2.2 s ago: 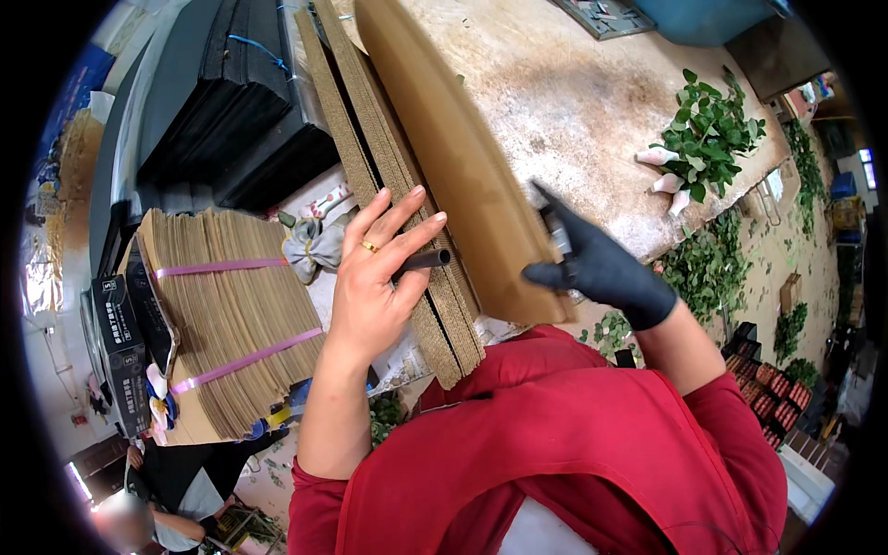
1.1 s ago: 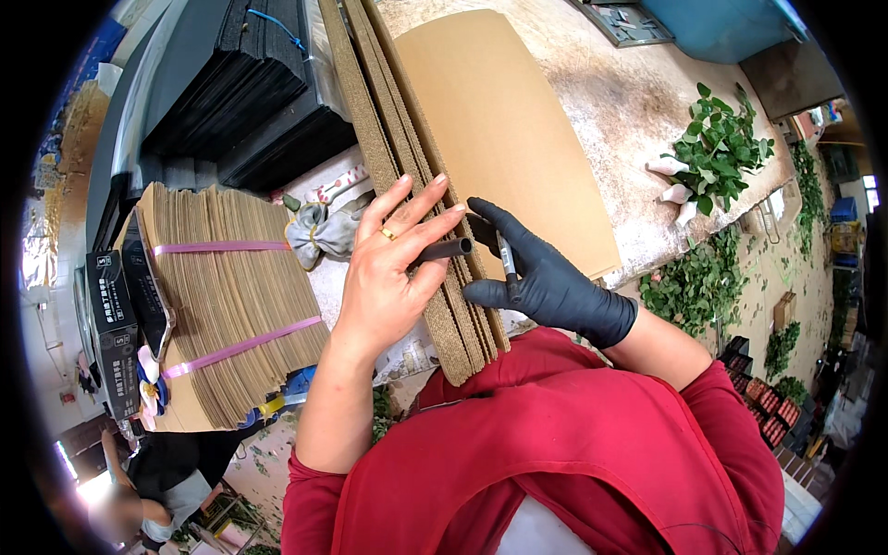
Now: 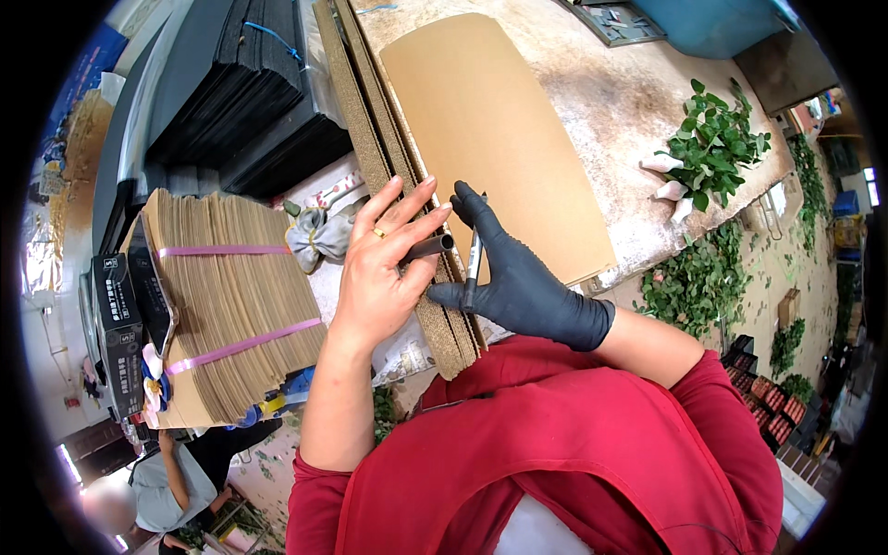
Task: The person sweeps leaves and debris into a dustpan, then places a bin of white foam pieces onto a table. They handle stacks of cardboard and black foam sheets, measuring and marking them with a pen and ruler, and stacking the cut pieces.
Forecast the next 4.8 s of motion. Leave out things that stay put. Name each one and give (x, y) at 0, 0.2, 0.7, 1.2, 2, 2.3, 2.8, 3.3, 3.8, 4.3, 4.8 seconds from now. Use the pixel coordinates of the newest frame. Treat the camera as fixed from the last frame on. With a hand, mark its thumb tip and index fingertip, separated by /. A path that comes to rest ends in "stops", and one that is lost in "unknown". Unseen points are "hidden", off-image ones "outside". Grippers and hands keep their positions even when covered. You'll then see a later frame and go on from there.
stack of brown cardboard sheets: (393, 164) (393, 165) (394, 165) (405, 171) (407, 175) (380, 175) (375, 177) (387, 184) (371, 180) stops
marker pen: (475, 259) (479, 258) (479, 259) (496, 255) (555, 246) (464, 269) (451, 275) (524, 241) (443, 286) (450, 282) (457, 275)
black pen cap: (431, 247) (428, 248) (422, 247) (420, 252) (402, 254) (410, 250) (409, 248) (394, 253) (391, 253) stops
left hand: (423, 259)/(445, 212) (423, 259)/(440, 210) (424, 256)/(436, 209) (417, 257)/(428, 209) (416, 260)/(418, 218) (418, 263)/(421, 218) (422, 259)/(420, 217) (412, 256)/(404, 218) (406, 255)/(405, 220) stops
right hand: (432, 296)/(466, 188) (441, 298)/(463, 193) (443, 297)/(462, 200) (457, 290)/(473, 196) (495, 282)/(552, 149) (426, 318)/(448, 197) (416, 321)/(441, 208) (489, 257)/(514, 168) (404, 323)/(427, 228) (414, 317)/(423, 232) (420, 310)/(431, 228)

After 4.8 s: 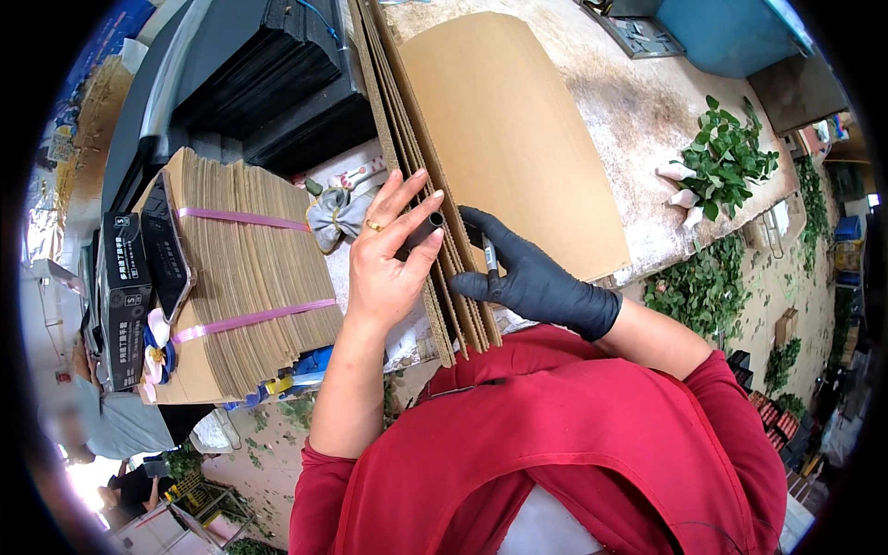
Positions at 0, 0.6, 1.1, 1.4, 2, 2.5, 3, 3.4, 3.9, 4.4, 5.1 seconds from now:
stack of brown cardboard sheets: (412, 155) (395, 160) (393, 166) (392, 166) (405, 159) (498, 156) (503, 143) (433, 127) (450, 16) outside outside
marker pen: (490, 257) (460, 280) (470, 272) (472, 272) (470, 269) (603, 171) (590, 164) (460, 170) (499, 76) (374, 29) (573, 248)
black pen cap: (422, 232) (429, 233) (422, 240) (421, 238) (429, 235) (418, 235) (425, 234) (388, 192) (421, 104) (350, 26) (469, 260)
left hand: (441, 233)/(439, 198) (449, 241)/(451, 200) (445, 248)/(450, 202) (446, 247)/(451, 201) (443, 245)/(451, 208) (430, 242)/(440, 217) (440, 237)/(447, 214) (407, 193)/(404, 169) (428, 101)/(423, 86) (357, 25)/(347, 18) (470, 276)/(461, 277)
right hand: (454, 287)/(464, 210) (422, 319)/(456, 212) (431, 313)/(456, 214) (433, 308)/(453, 213) (437, 307)/(452, 216) (579, 175)/(610, 156) (569, 162)/(583, 159) (415, 179)/(450, 144) (450, 73)/(468, 55) (350, 29)/(365, 28) (569, 276)/(559, 260)

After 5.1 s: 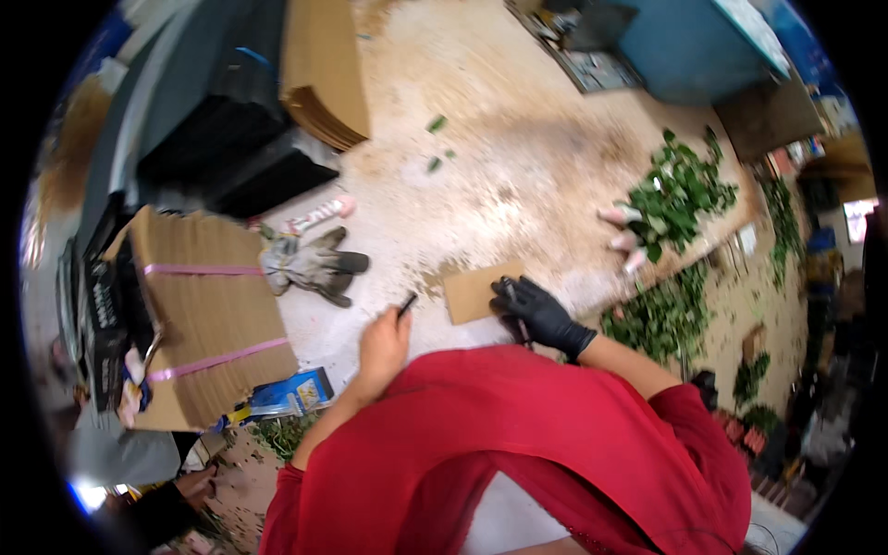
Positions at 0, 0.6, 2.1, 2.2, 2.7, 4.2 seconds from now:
stack of black sheets: (211, 62) (227, 39) (400, 131) (410, 149) (411, 134) (418, 159)
marker pen: (511, 293) (237, 48) (490, 245) (517, 198) (484, 196) (468, 228)
black pen cap: (407, 305) (359, 331) (324, 306) (324, 306) (324, 306) hidden
left hand: (408, 319)/(401, 319) (368, 335)/(363, 336) (420, 214)/(374, 161) (439, 220)/(379, 168) (468, 216)/(410, 146) (432, 230)/(434, 181)
right hand: (506, 319)/(495, 304) (219, 58)/(242, 62) (474, 242)/(467, 235) (499, 191)/(500, 190) (453, 188)/(448, 172) (431, 252)/(442, 190)

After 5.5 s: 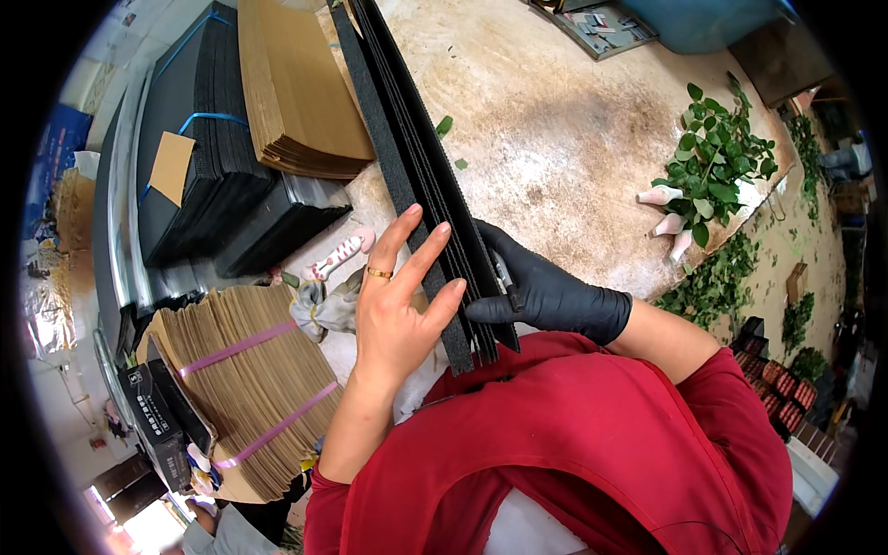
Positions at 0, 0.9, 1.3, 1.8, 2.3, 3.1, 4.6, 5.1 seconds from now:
stack of black sheets: (427, 180) (449, 179) (415, 174) (420, 182) (420, 179) (423, 182) (403, 183) (406, 182)
marker pen: (504, 275) (558, 247) (476, 279) (484, 277) (486, 277) (503, 273) (482, 267) (478, 267)
left hand: (452, 286)/(445, 230) (451, 285)/(425, 224) (452, 271)/(449, 226) (447, 271)/(413, 210) unknown
right hand: (469, 316)/(463, 221) (530, 273)/(531, 182) (441, 322)/(450, 221) (448, 324)/(460, 219) (451, 322)/(459, 224) (472, 309)/(478, 223) (446, 308)/(456, 214) (440, 307)/(449, 217)

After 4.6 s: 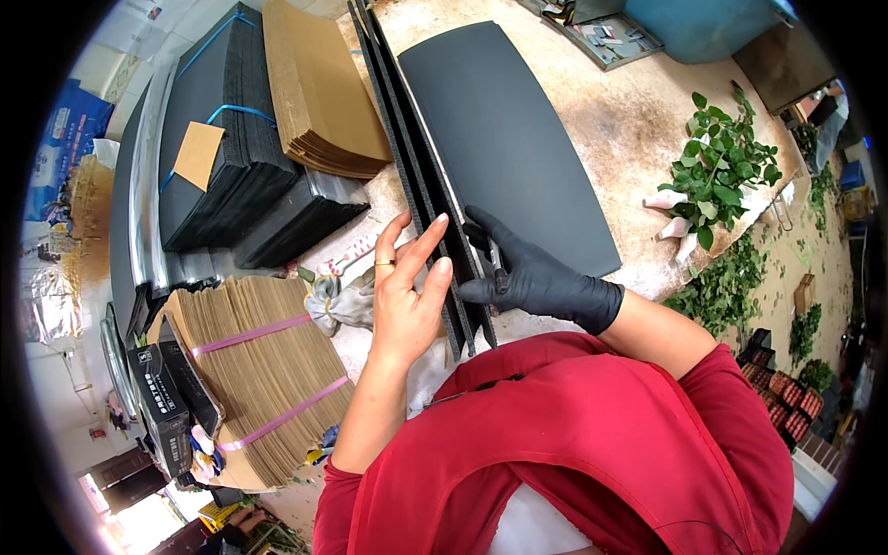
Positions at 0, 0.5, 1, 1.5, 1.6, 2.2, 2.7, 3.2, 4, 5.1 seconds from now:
stack of black sheets: (423, 178) (426, 176) (424, 177) (427, 177) (428, 177) (426, 176) (429, 182) (429, 183) (427, 188) (501, 179)
marker pen: (495, 258) (491, 258) (495, 257) (498, 257) (502, 255) hidden hidden hidden hidden (491, 319)
left hand: (448, 263)/(442, 221) (446, 263)/(440, 221) (445, 264)/(438, 224) (438, 264)/(404, 211) (436, 264)/(399, 212) (450, 261)/(412, 209) (450, 268)/(405, 209) (450, 269)/(401, 208) (445, 269)/(397, 209) (466, 343)/(453, 316)
right hand: (460, 295)/(471, 210) (455, 293)/(465, 213) (461, 292)/(471, 210) (464, 291)/(473, 213) (472, 289)/(480, 211) (435, 315)/(444, 222) (453, 313)/(455, 227) (456, 311)/(463, 225) (455, 310)/(467, 226) (468, 310)/(453, 291)

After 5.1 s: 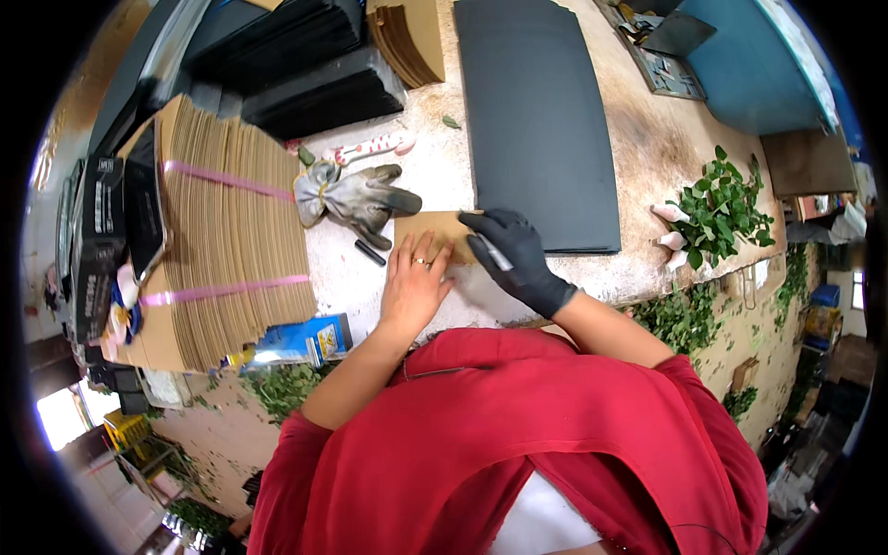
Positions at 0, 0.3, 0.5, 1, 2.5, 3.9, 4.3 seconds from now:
marker pen: (494, 253) (460, 262) (526, 297) (486, 291) (483, 296) (435, 204) (435, 204)
small cardboard rectangle: (433, 236) (425, 281) (435, 289) (428, 295) stops
left hand: (449, 280)/(447, 246) (450, 317)/(448, 288) (450, 336)/(449, 306) (450, 347)/(441, 315) unknown
right hand: (475, 236)/(465, 212) (460, 283)/(443, 259) (491, 294)/(480, 270) (462, 294)/(460, 286) (460, 294)/(457, 283) (485, 244)/(464, 206) (605, 185)/(617, 176)

